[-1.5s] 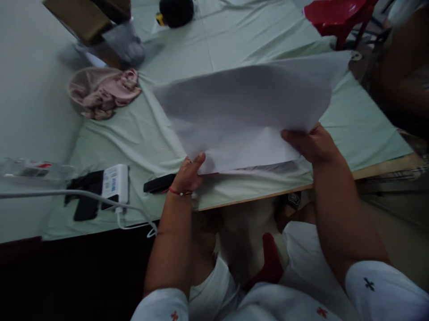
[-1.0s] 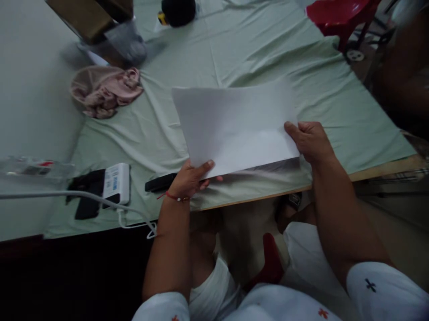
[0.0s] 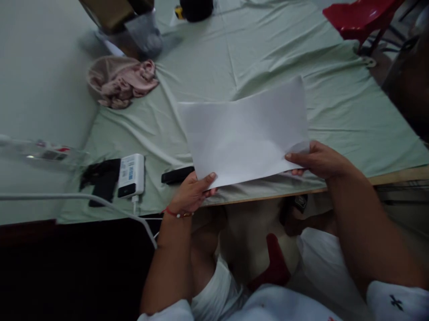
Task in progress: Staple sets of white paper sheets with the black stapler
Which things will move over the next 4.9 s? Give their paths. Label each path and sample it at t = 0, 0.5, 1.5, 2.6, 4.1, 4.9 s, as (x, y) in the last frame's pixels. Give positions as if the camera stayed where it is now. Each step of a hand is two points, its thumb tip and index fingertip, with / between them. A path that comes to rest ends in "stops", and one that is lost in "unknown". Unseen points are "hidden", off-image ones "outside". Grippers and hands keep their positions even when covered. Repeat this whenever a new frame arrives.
stack of white paper sheets: (247, 138) (252, 125) (239, 140) (243, 131) (245, 137) (275, 113)
left hand: (222, 174)/(214, 179) (181, 167)/(178, 168) (187, 172)/(189, 158) (106, 193)/(85, 194) (217, 262)/(219, 278) (230, 162)/(233, 161)
right hand: (282, 159)/(293, 161) (275, 151)/(296, 150) (263, 159)/(279, 159) (269, 154)/(278, 157) (273, 150)/(278, 154) (300, 133)/(309, 132)

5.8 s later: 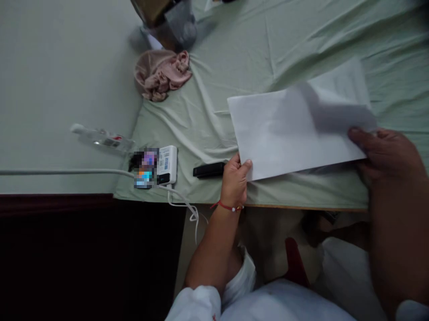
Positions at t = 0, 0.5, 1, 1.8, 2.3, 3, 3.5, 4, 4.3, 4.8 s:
stack of white paper sheets: (302, 127) (304, 129) (303, 116) (328, 104) (310, 115) (304, 84) (311, 113) (318, 121) (326, 140) (311, 118)
left hand: (259, 157)/(252, 151) (259, 155)/(253, 153) (251, 151)/(241, 155) (258, 147)/(245, 161) (248, 141)/(244, 143) (251, 148)/(232, 128) (248, 142)/(238, 143) (254, 150)/(242, 136) (255, 153)/(250, 142) (254, 151)/(244, 140)
right hand: (343, 131)/(346, 134) (347, 142)/(349, 132) (346, 132)/(357, 125) (360, 128)/(371, 121) (351, 134)/(362, 124) (367, 132)/(394, 117) (350, 138)/(364, 131) (351, 141)/(367, 121) (352, 145)/(367, 125) (346, 144)/(356, 126)

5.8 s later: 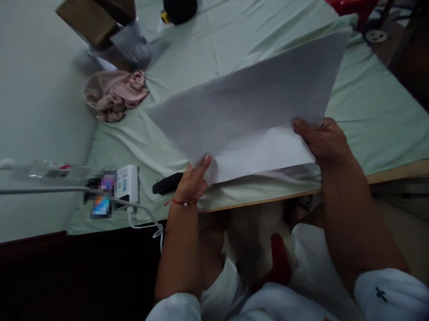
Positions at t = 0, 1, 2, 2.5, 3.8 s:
stack of white paper sheets: (253, 116) (239, 119) (243, 111) (228, 140) (247, 148)
left hand: (210, 153)/(212, 149) (223, 165)/(218, 172) (174, 163)/(172, 166) (169, 171)/(169, 165) (216, 181)/(213, 165)
right hand: (289, 121)/(292, 128) (289, 134)/(295, 137) (268, 142)/(292, 143) (253, 156)/(270, 155) (277, 158)/(289, 163)

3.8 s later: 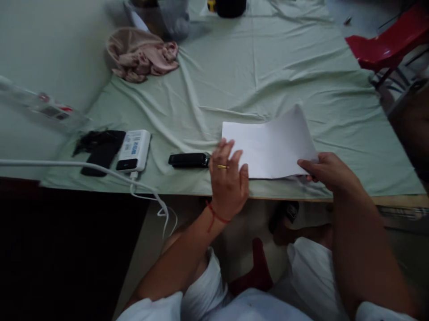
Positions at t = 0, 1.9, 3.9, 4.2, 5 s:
stack of white paper sheets: (268, 148) (245, 126) (244, 126) (245, 125) (250, 124)
right hand: (293, 164)/(305, 170) (279, 136)/(277, 136) (280, 137)/(276, 136) (280, 138)/(276, 136) (283, 135)/(278, 138)

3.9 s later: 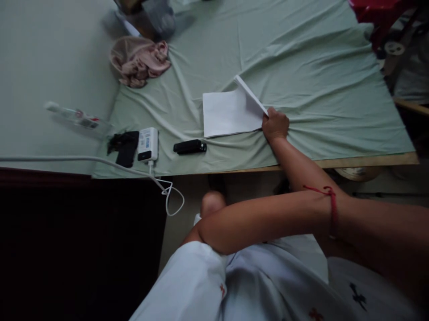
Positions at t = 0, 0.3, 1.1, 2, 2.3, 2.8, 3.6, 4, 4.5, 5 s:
stack of white paper sheets: (234, 111) (234, 109) (239, 108) (267, 92) (253, 111) (252, 114) (248, 114) (247, 115) (249, 116) (249, 121)
right hand: (268, 116)/(266, 116) (267, 117)/(266, 116) (270, 114)/(268, 117) (294, 106)/(301, 103) (289, 112)/(288, 111) (290, 108)/(287, 114) (290, 115)/(291, 112) (290, 123)/(289, 123) (290, 113)/(290, 119) (287, 119)/(290, 122)

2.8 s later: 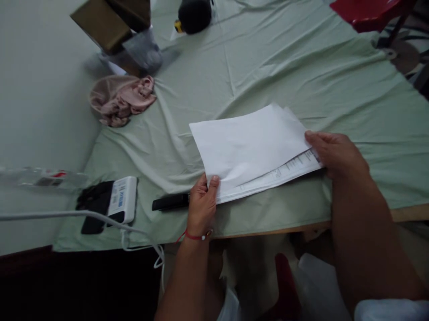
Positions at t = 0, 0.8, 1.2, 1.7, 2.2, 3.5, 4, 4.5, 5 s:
stack of white paper sheets: (253, 150) (248, 148) (247, 150) (251, 156) (251, 159) (256, 158) (256, 148) (267, 135) (245, 144)
left hand: (222, 172)/(222, 172) (220, 172)/(218, 171) (216, 174)/(212, 168) (227, 183)/(217, 173) (214, 179)/(207, 171) (215, 171)/(204, 164) (219, 166)/(210, 163) (221, 165)/(216, 169) (216, 164)/(215, 167)
right hand: (302, 136)/(300, 144) (302, 142)/(302, 137) (304, 153)/(304, 154) (304, 143)/(305, 151) (301, 151)/(306, 156) (301, 163)/(309, 149) (311, 150)/(304, 142) (320, 126)/(314, 138) (304, 142)/(306, 149)

